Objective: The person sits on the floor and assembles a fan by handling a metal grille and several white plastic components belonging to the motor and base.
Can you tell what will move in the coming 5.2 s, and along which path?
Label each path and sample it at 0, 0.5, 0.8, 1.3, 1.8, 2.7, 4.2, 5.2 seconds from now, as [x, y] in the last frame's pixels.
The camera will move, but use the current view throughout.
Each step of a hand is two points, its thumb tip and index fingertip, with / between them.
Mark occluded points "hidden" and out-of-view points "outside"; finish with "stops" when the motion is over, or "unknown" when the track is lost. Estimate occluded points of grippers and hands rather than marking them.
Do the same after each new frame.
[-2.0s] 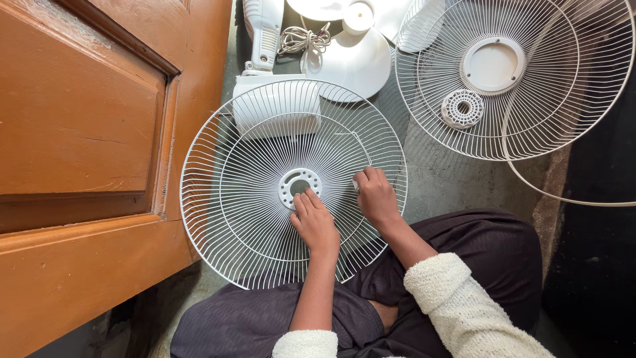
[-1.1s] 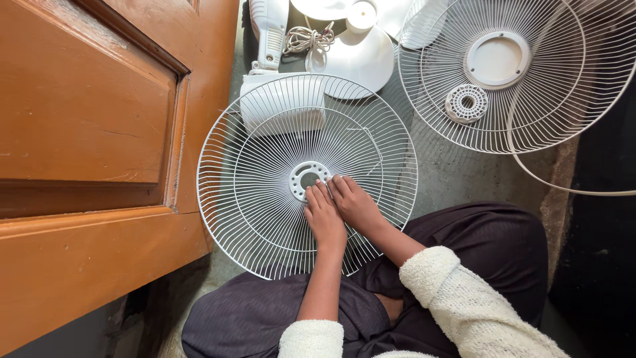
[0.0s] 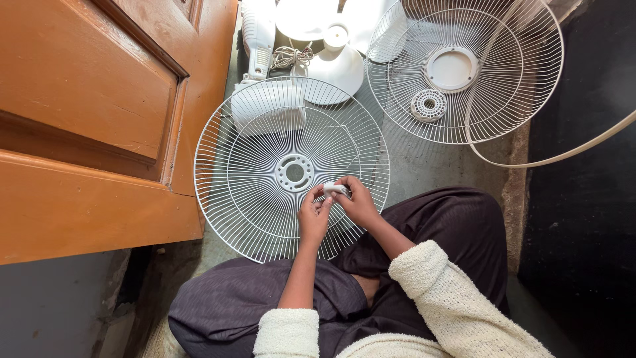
small folded white cloth: [334, 189] [324, 196] [326, 195] [325, 195] [328, 200] [355, 167] [319, 175] [350, 172]
right hand: [335, 195]/[337, 187] [331, 198]/[327, 195] [333, 196]/[331, 190] [333, 195]/[330, 193] [337, 189]/[325, 183] [359, 169]/[353, 158] [330, 189]/[320, 173] [357, 177]/[348, 167]

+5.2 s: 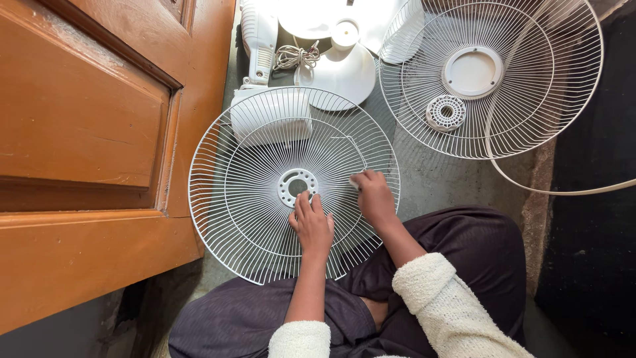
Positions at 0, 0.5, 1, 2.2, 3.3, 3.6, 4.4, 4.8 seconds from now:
white wire fan grille with open hub: [297, 187] [295, 187] [293, 187] [292, 199] [296, 188] [305, 191] [308, 193] [311, 191]
small folded white cloth: [355, 183] [390, 161] [390, 159] [397, 171] [360, 179] [367, 194] [374, 193] [379, 185]
left hand: [331, 216]/[316, 195] [328, 212]/[309, 188] [326, 209]/[310, 187] [328, 204]/[320, 196] [333, 204]/[321, 194] [339, 207]/[329, 197] [343, 211]/[329, 203] [344, 210]/[331, 202]
right hand: [362, 188]/[352, 177] [389, 164]/[389, 156] [387, 160]/[388, 152] [393, 172]/[394, 164] [362, 182]/[358, 174] [367, 195]/[364, 194] [370, 195]/[373, 186] [378, 188]/[379, 180]

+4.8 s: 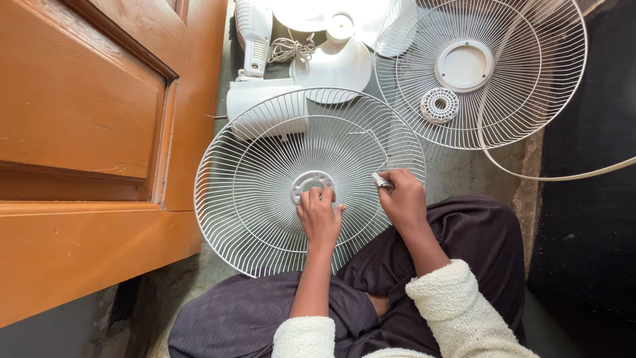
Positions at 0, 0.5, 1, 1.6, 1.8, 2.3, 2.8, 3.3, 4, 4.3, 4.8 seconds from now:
small folded white cloth: [381, 180] [387, 178] [417, 176] [396, 177] [394, 176] [387, 176] [366, 178] [352, 183] [339, 189] [350, 185] [372, 179]
left hand: [345, 206]/[332, 198] [345, 204]/[332, 195] [344, 204]/[332, 196] [346, 205]/[334, 198] [345, 205]/[333, 198] [345, 206]/[333, 199] [343, 206]/[332, 198] [343, 206]/[328, 185] [341, 201]/[330, 182] stops
right hand: [380, 183]/[381, 175] [387, 182]/[387, 173] [412, 176]/[416, 170] [394, 180]/[396, 173] [393, 179]/[395, 172] [387, 178]/[390, 174] [367, 182]/[367, 175] [353, 187]/[353, 176] [345, 196]/[339, 182] [356, 190]/[350, 178] [375, 184]/[371, 174]

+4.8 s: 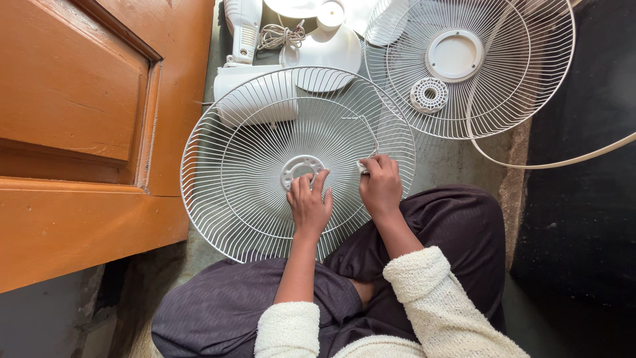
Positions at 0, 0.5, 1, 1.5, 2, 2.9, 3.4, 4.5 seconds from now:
small folded white cloth: [363, 167] [380, 165] [372, 163] [356, 164] [344, 169] [333, 170] [368, 163] [352, 161]
right hand: [366, 172]/[361, 162] [383, 170]/[381, 160] [374, 166]/[373, 158] [360, 170]/[356, 158] [350, 174]/[343, 159] [340, 176]/[333, 164] [370, 168]/[368, 158] [356, 166]/[351, 155]

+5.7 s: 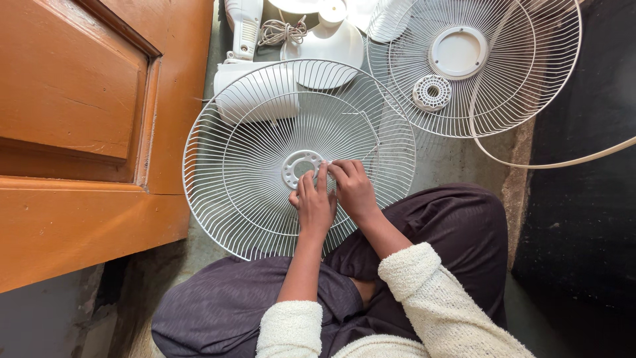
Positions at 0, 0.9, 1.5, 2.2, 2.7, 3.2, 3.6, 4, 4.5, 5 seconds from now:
small folded white cloth: [330, 168] [358, 158] [378, 155] [357, 158] [345, 164] [326, 169] [336, 165] [350, 160] [368, 154] [374, 152]
right hand: [338, 176]/[329, 165] [362, 164]/[357, 152] [376, 156]/[381, 151] [356, 161]/[358, 153] [349, 170]/[346, 158] [334, 176]/[327, 165] [344, 173]/[338, 159] [355, 165]/[351, 153] [366, 157]/[369, 150] [371, 154]/[376, 147]

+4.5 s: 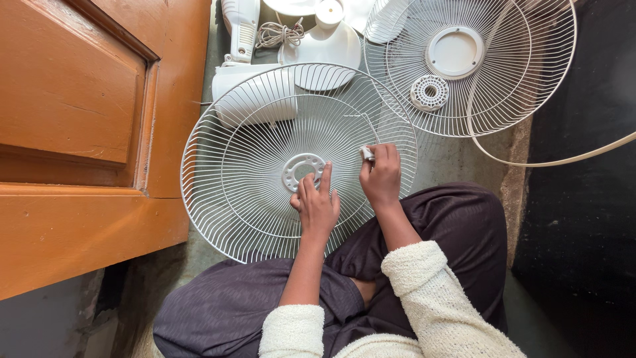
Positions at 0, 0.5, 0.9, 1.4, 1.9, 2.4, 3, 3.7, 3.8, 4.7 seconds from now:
small folded white cloth: [367, 153] [373, 151] [360, 155] [341, 165] [338, 166] [349, 161] [370, 151] [347, 162] [340, 168] [376, 149]
right hand: [366, 156]/[368, 149] [371, 153]/[375, 146] [357, 155]/[361, 149] [344, 170]/[342, 158] [341, 172]/[339, 159] [350, 165]/[350, 154] [368, 154]/[371, 146] [349, 168]/[346, 154] [344, 174]/[338, 161] [378, 153]/[374, 139]

